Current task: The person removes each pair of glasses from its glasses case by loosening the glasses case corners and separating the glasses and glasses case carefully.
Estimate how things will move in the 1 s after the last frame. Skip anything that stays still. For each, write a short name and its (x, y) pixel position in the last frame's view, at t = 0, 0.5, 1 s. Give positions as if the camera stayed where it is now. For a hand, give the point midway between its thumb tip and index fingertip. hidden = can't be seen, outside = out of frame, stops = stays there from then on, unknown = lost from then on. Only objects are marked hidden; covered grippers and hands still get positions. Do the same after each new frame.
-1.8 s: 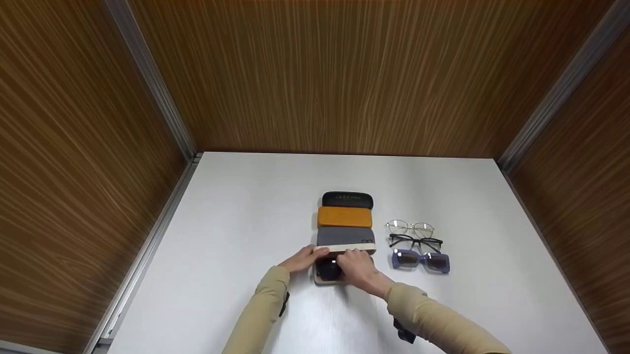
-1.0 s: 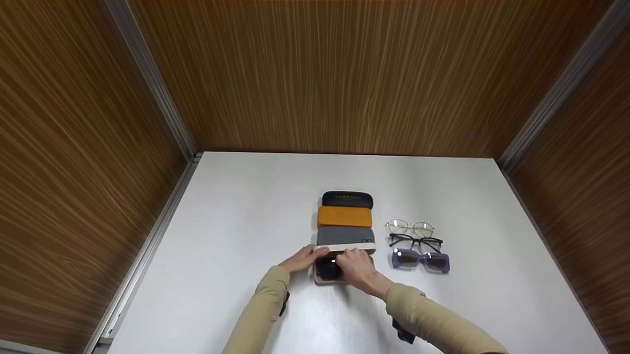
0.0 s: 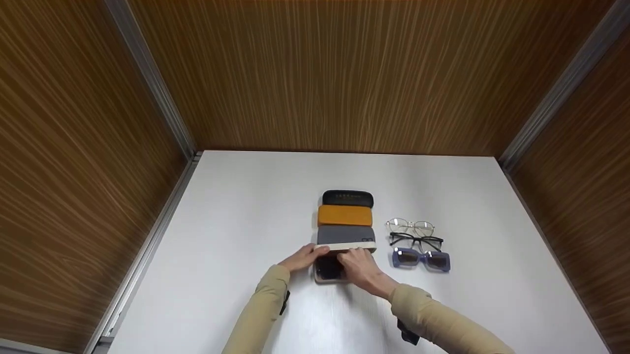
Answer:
right hand: (352, 261) (356, 261) (365, 262)

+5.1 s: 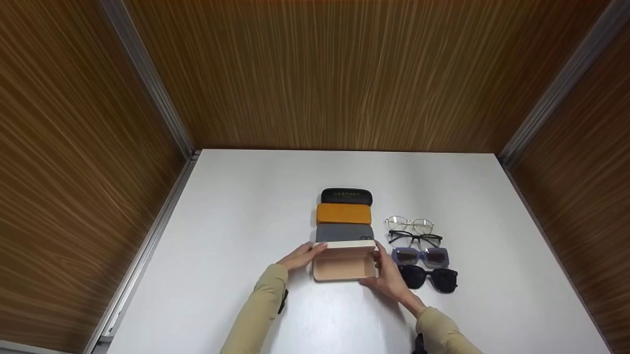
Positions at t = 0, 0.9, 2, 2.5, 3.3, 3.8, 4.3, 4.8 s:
left hand: (328, 243) (329, 245) (331, 253) (333, 253) (332, 256) stops

